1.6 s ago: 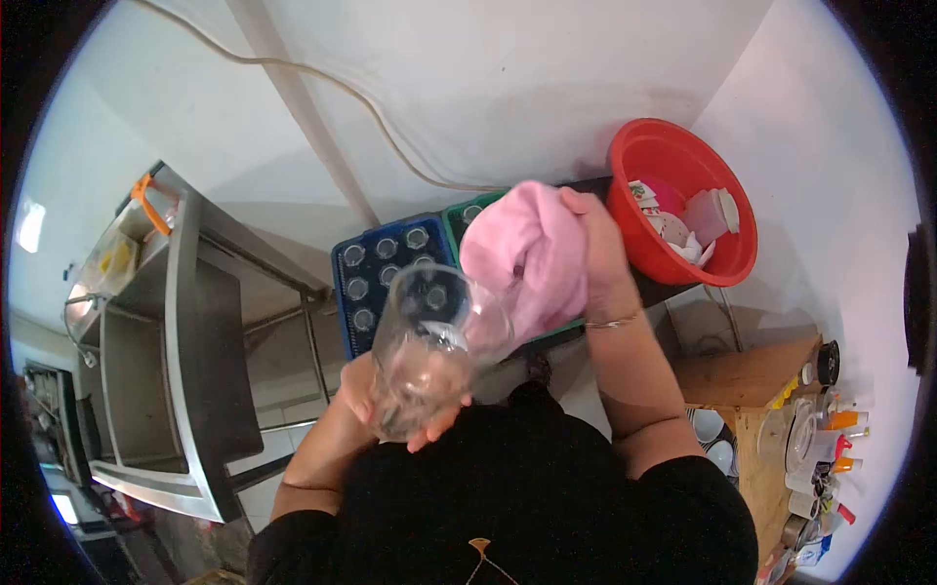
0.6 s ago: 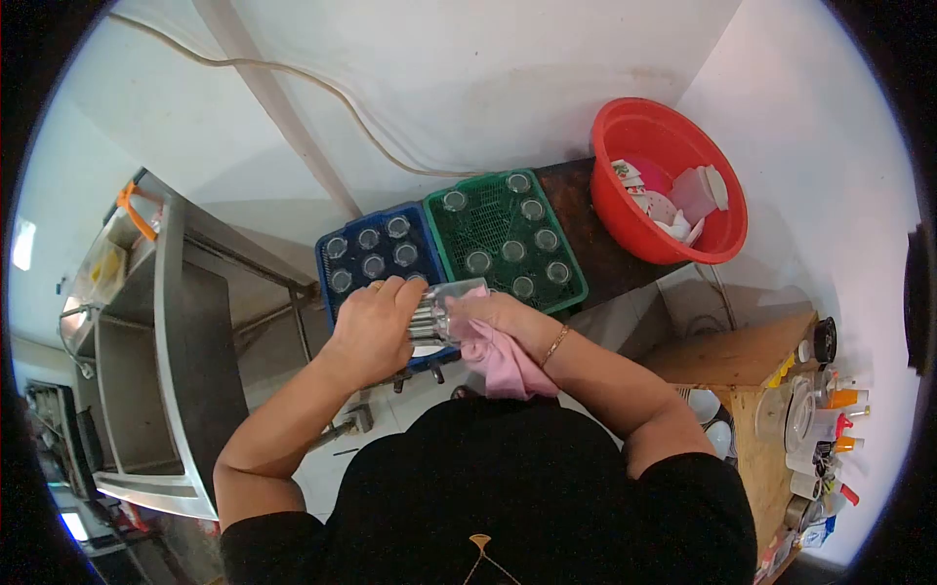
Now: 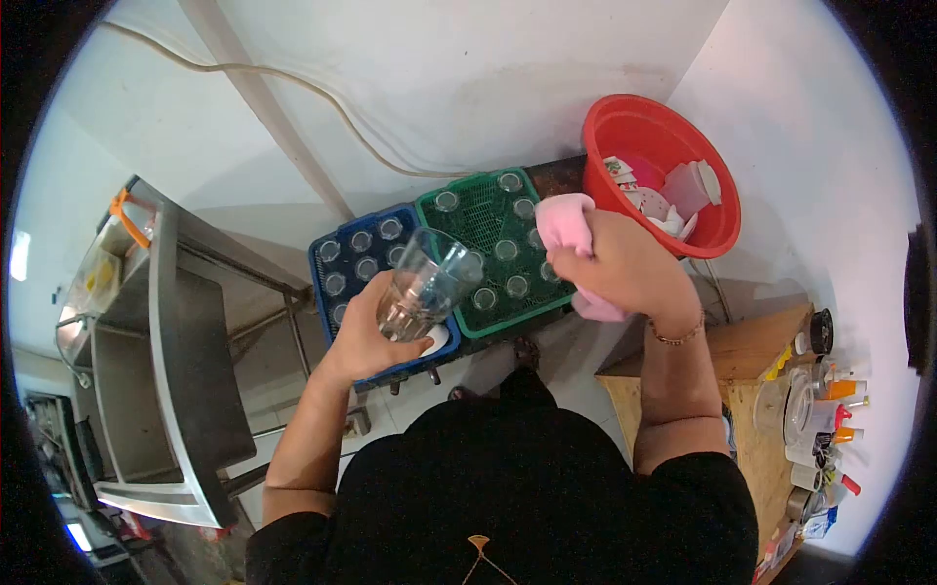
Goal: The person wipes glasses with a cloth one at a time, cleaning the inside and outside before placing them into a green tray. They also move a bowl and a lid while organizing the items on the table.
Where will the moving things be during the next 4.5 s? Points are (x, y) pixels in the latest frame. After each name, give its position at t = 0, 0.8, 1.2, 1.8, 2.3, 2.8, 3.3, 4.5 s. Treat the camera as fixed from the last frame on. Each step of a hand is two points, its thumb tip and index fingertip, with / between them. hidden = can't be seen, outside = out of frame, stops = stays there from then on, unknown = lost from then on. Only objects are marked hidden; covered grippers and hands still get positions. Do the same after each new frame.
pink cloth: (571, 241) (504, 336) (435, 331) (523, 311) (585, 315) (610, 277) (614, 287) (628, 280)
clear drinking glass: (427, 285) (458, 307) (426, 294) (440, 244) (492, 194) (501, 212) (494, 223) (493, 224)
left hand: (429, 339)/(414, 277) (447, 355)/(451, 299) (401, 252)/(409, 244) (426, 230)/(406, 218) (504, 204)/(478, 175) (509, 225)/(491, 199) (511, 231)/(480, 215) (444, 198)/(416, 203)
right hand: (555, 257)/(563, 243) (477, 329)/(467, 318) (430, 343)/(425, 302) (541, 314)/(538, 296) (598, 313)/(600, 304) (619, 283)/(620, 277) (616, 288)/(619, 280) (638, 274)/(640, 285)

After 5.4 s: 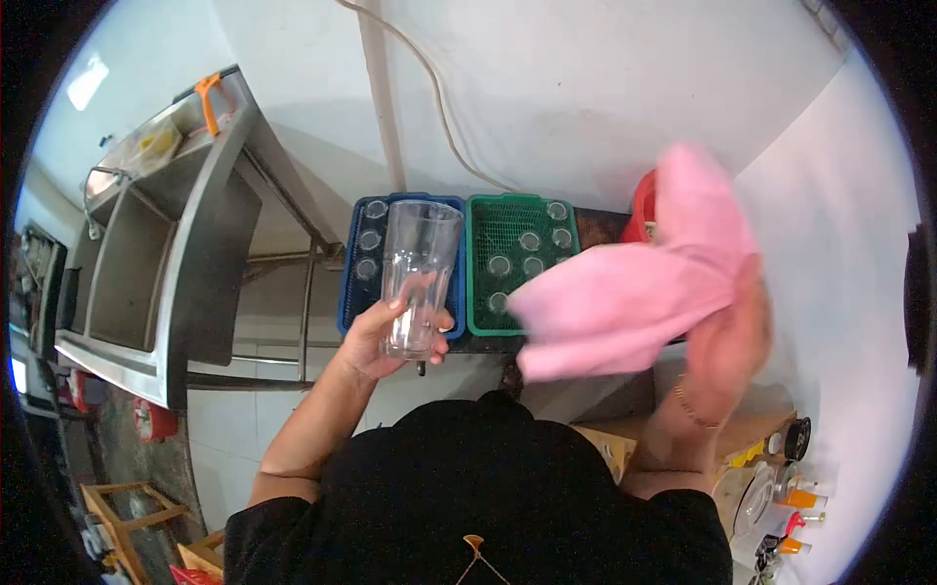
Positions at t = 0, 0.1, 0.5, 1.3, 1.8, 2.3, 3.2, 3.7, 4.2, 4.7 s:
pink cloth: (651, 285) (582, 310) (458, 294) (683, 451) (554, 539) (571, 472) (615, 479) (562, 469) (435, 423) (470, 402)
clear drinking glass: (419, 278) (424, 287) (457, 379) (588, 543) (543, 538) (546, 482) (570, 502) (491, 495) (360, 473) (383, 367)
left hand: (394, 302)/(436, 273) (404, 314)/(446, 283) (473, 396)/(477, 340) (520, 561)/(598, 528) (524, 522)/(529, 471) (501, 496)/(519, 455) (527, 537)/(548, 495) (460, 510)/(476, 446) (322, 463)/(397, 464) (362, 406)/(362, 362)
right hand: (743, 270)/(730, 250) (638, 304)/(621, 269) (450, 289)/(459, 225) (749, 421)/(723, 406) (602, 515)/(580, 505) (557, 457)/(545, 441) (596, 465)/(590, 448) (539, 456)/(528, 434) (404, 410)/(395, 389) (462, 371)/(456, 380)

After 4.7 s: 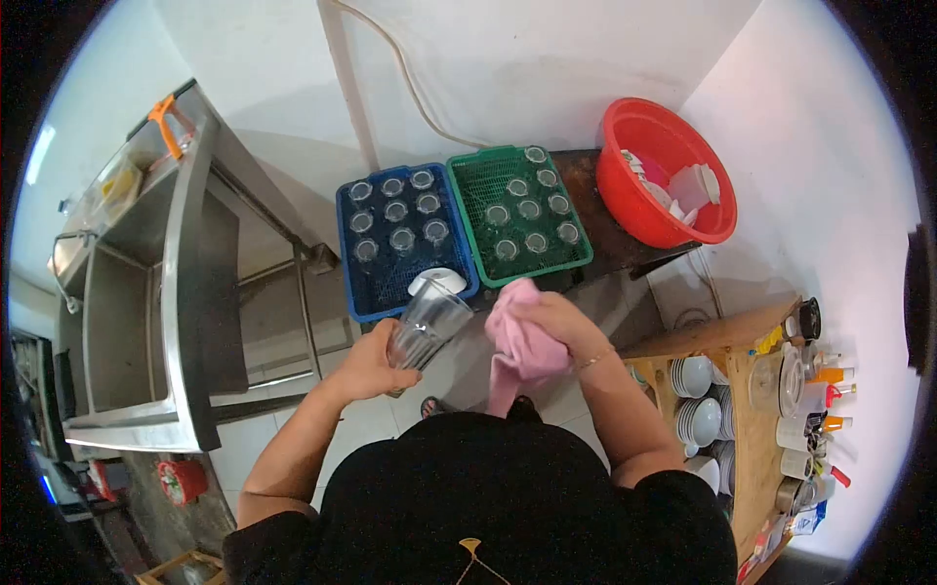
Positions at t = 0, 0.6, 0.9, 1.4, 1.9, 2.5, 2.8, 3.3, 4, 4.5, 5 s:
pink cloth: (521, 339) (568, 259) (633, 269) (617, 321) (601, 337) (595, 347) (592, 351) (601, 355) (597, 355) (604, 357) (631, 304)
clear drinking glass: (429, 325) (523, 271) (519, 180) (501, 151) (505, 154) stops
clear drinking glass: (435, 233) (435, 233) (435, 233) (435, 233) (435, 233) (435, 233) (435, 233) (435, 233) (436, 233) (432, 239) (452, 205)
left hand: (414, 375)/(401, 332) (520, 300)/(515, 279) (525, 209)/(490, 186) (501, 167)/(480, 146) (498, 162)/(490, 150) (516, 171)/(508, 151) (520, 177)/(499, 148) (455, 143)/(445, 130) (453, 238)/(431, 212) (444, 245)/(429, 226) (429, 213)/(439, 214)
right hand: (506, 309)/(500, 322) (571, 216)/(559, 223) (630, 245)/(620, 253) (618, 295)/(613, 304) (614, 315)/(608, 323) (606, 330)/(606, 344) (602, 329)/(601, 345) (610, 326)/(616, 343) (599, 333)/(607, 348) (609, 335)/(612, 343) (652, 297)/(643, 301)

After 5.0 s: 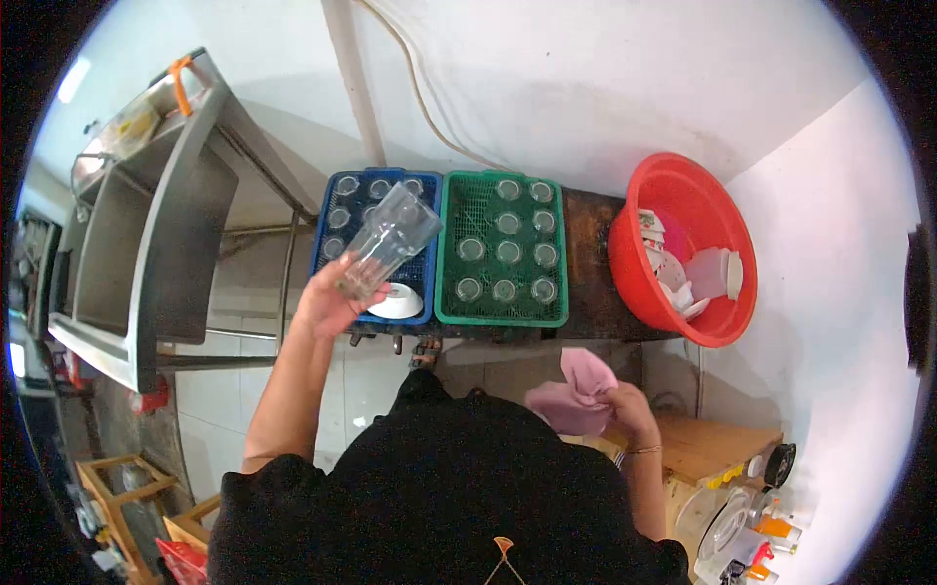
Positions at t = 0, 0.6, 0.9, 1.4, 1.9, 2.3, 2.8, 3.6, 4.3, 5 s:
pink cloth: (574, 395) (524, 364) (427, 510) (181, 461) (199, 446) (246, 485) (277, 408) (292, 406) (321, 454) (328, 454)
clear drinking glass: (387, 243) (463, 381) (365, 397) (236, 482) (228, 484) (255, 493) (290, 445) (303, 449) (289, 456) (282, 465)
left hand: (346, 252)/(370, 249) (422, 428)/(454, 366) (325, 444)/(346, 396) (268, 515)/(235, 457) (194, 500)/(242, 498) (249, 524)/(275, 490) (279, 471)/(269, 408) (279, 481)/(277, 428) (282, 485)/(257, 453) (277, 505)/(275, 476)
right hand: (599, 396)/(590, 395) (506, 393)/(513, 340) (465, 529)/(425, 435) (177, 469)/(189, 459) (210, 456)/(193, 430) (241, 464)/(223, 462) (270, 410)/(260, 410) (291, 429)/(276, 415) (282, 442)/(279, 426) (293, 438)/(291, 418)

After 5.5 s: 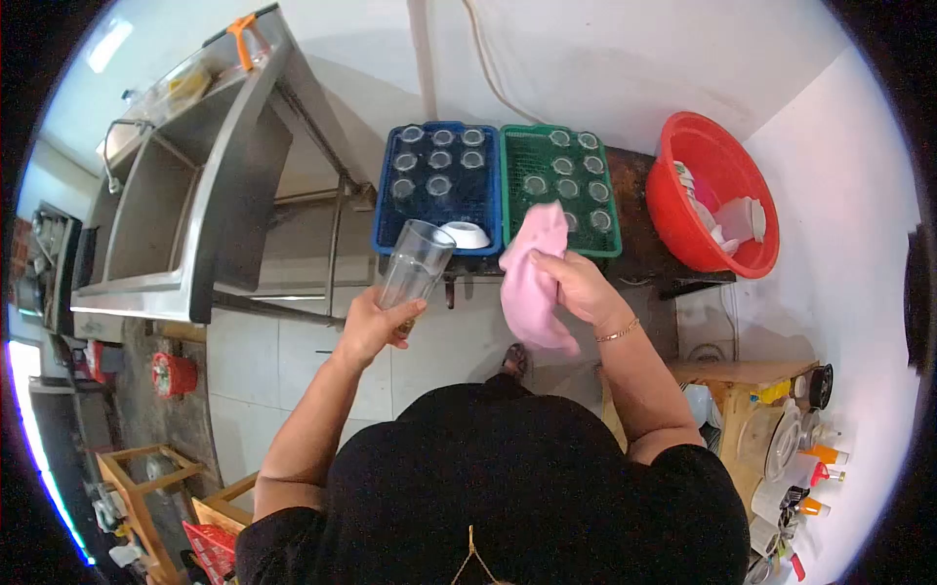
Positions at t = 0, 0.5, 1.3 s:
pink cloth: (534, 281) (543, 184) (621, 333)
clear drinking glass: (414, 273) (525, 248) (523, 141)
left hand: (424, 304)/(409, 299) (532, 258)/(525, 265) (523, 147)/(502, 121)
right hand: (531, 247)/(515, 263) (536, 184)/(539, 181) (620, 315)/(623, 331)

